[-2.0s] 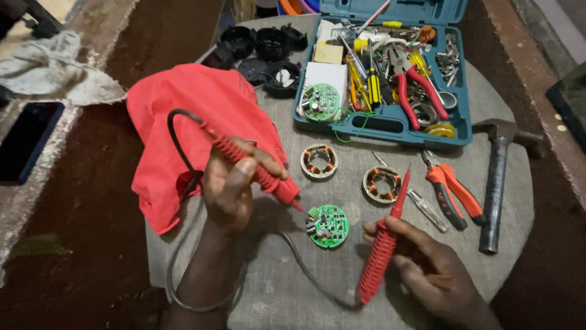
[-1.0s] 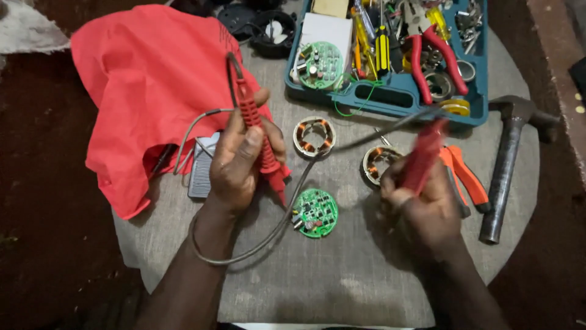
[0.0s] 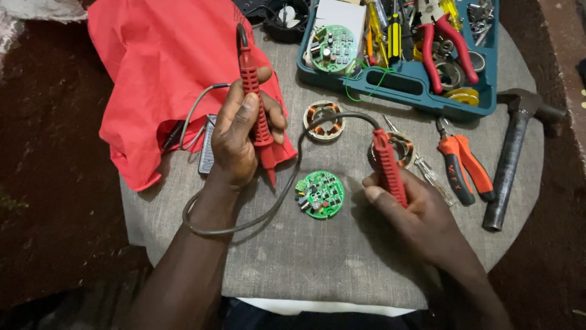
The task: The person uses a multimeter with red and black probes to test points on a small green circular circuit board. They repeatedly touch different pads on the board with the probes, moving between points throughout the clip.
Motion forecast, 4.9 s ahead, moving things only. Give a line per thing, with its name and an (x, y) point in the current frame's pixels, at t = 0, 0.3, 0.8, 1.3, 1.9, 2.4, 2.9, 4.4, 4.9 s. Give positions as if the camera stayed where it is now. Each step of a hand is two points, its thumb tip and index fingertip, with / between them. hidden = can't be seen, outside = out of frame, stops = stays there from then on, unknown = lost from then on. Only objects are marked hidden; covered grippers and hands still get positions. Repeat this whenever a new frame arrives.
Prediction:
red test probe with indicator display: (257, 117) (258, 118) (257, 117) (258, 118) (258, 118) (255, 116) (257, 118) (286, 151) (291, 159)
slim red test probe: (392, 177) (363, 173) (363, 183) (365, 181) (365, 181) (364, 214) (369, 279) (416, 192) (394, 197)
round green circuit board: (320, 194) (318, 196) (318, 200) (321, 198) (322, 198) (325, 219) (333, 241) (360, 196) (353, 186)
left hand: (250, 95)/(269, 73) (253, 99)/(269, 74) (252, 98)/(269, 74) (252, 97)/(269, 74) (251, 99)/(270, 74) (249, 97)/(268, 73) (250, 99)/(269, 74) (312, 157)/(308, 149) (311, 182)/(305, 165)
right hand: (370, 192)/(364, 188) (339, 195)/(343, 182) (341, 205)/(339, 200) (344, 201)/(341, 194) (346, 201)/(340, 196) (361, 229)/(351, 217) (356, 271)/(352, 253) (378, 203)/(378, 194) (372, 200)/(367, 193)

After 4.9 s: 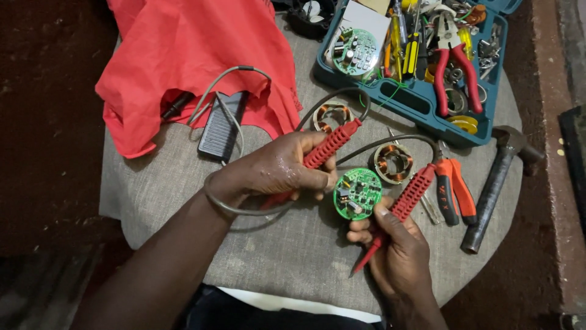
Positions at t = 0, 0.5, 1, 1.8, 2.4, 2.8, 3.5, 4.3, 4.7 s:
red test probe with indicator display: (317, 158) (317, 163) (313, 159) (340, 209) (340, 200) (334, 180) (288, 216) (341, 206) (334, 199)
slim red test probe: (401, 211) (400, 210) (395, 211) (446, 214) (432, 187) (430, 178) (437, 178) (437, 182) (429, 185)
round green circuit board: (357, 193) (358, 191) (348, 188) (349, 223) (352, 221) (356, 225) (356, 225) (368, 221) (364, 217)
left hand: (335, 184)/(330, 166) (338, 194)/(333, 173) (333, 191)/(329, 168) (334, 231)/(344, 218) (347, 211)/(358, 201) (345, 197)/(358, 183) (289, 235)/(306, 195) (365, 228)/(375, 209) (347, 214)/(358, 199)
right hand: (379, 210)/(374, 203) (378, 208)/(375, 202) (372, 211)/(363, 198) (461, 214)/(418, 228) (447, 189)/(408, 180) (445, 184)/(407, 168) (436, 185)/(415, 168) (446, 177)/(413, 174) (441, 177)/(407, 169)

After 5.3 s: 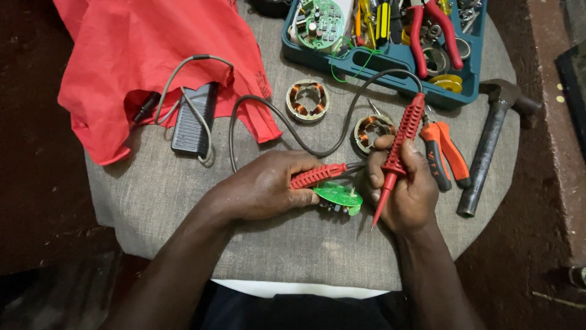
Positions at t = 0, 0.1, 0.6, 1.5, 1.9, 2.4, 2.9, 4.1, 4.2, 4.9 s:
red test probe with indicator display: (300, 181) (301, 180) (300, 181) (298, 180) (298, 180) (298, 181) (299, 181) (287, 163) (286, 174) (293, 182)
left hand: (314, 196)/(328, 179) (314, 197)/(328, 178) (315, 198)/(330, 172) (311, 200)/(325, 179) (312, 197)/(326, 175) (313, 198)/(325, 177) (315, 198)/(326, 176) (303, 168)/(312, 169) (304, 163)/(313, 177) (291, 168)/(317, 158)
right hand: (409, 144)/(376, 139) (409, 144)/(376, 139) (412, 146)/(379, 132) (399, 154)/(388, 122) (396, 159)/(394, 120) (403, 158)/(393, 121) (405, 147)/(399, 130) (384, 153)/(388, 151) (384, 154)/(386, 152) (396, 146)/(394, 144)

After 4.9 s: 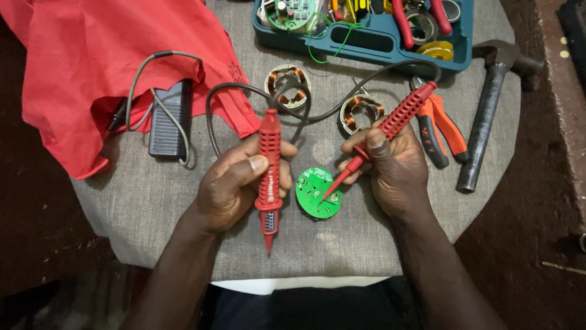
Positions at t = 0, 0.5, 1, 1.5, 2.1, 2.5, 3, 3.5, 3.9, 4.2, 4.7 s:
red test probe with indicator display: (269, 179) (240, 149) (283, 188) (238, 187) (239, 175) (224, 174) (253, 186) (235, 190) (244, 200) (250, 201) (253, 203)
slim red test probe: (385, 136) (385, 134) (387, 131) (382, 133) (375, 135) (377, 116) (364, 114) (361, 114) (357, 114) stops
left hand: (263, 165)/(293, 150) (238, 168)/(253, 107) (288, 203)/(302, 152) (238, 198)/(261, 153) (248, 189)/(243, 166) (228, 186)/(241, 151) (273, 204)/(270, 155) (263, 211)/(255, 152) (268, 220)/(263, 164) (277, 218)/(269, 170) (275, 219)/(276, 173)
right hand: (375, 128)/(375, 126) (372, 128)/(379, 130) (383, 130)/(373, 111) (378, 135)/(368, 106) (360, 166)/(370, 101) (362, 151)/(355, 114) (342, 168)/(343, 113) (337, 168)/(341, 115) (335, 169)/(338, 119) (333, 169)/(339, 117) (333, 171)/(337, 124)

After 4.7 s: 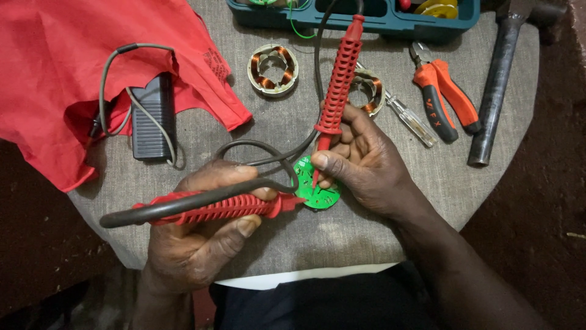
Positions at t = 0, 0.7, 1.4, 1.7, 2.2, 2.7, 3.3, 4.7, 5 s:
left hand: (251, 221)/(247, 171) (251, 222)/(249, 172) (252, 223)/(248, 173) (253, 222)/(246, 171) (252, 221)/(248, 173) (250, 225)/(253, 188) (253, 222)/(263, 189) (253, 223)/(262, 187) (253, 223)/(258, 183)

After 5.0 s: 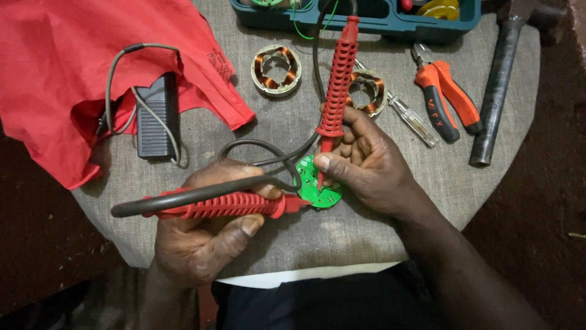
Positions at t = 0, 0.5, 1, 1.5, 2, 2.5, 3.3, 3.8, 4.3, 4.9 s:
left hand: (257, 220)/(262, 181) (255, 222)/(256, 173) (255, 221)/(262, 181) (256, 220)/(259, 177) (257, 219)/(266, 186) (258, 221)/(263, 184) (262, 221)/(275, 193) stops

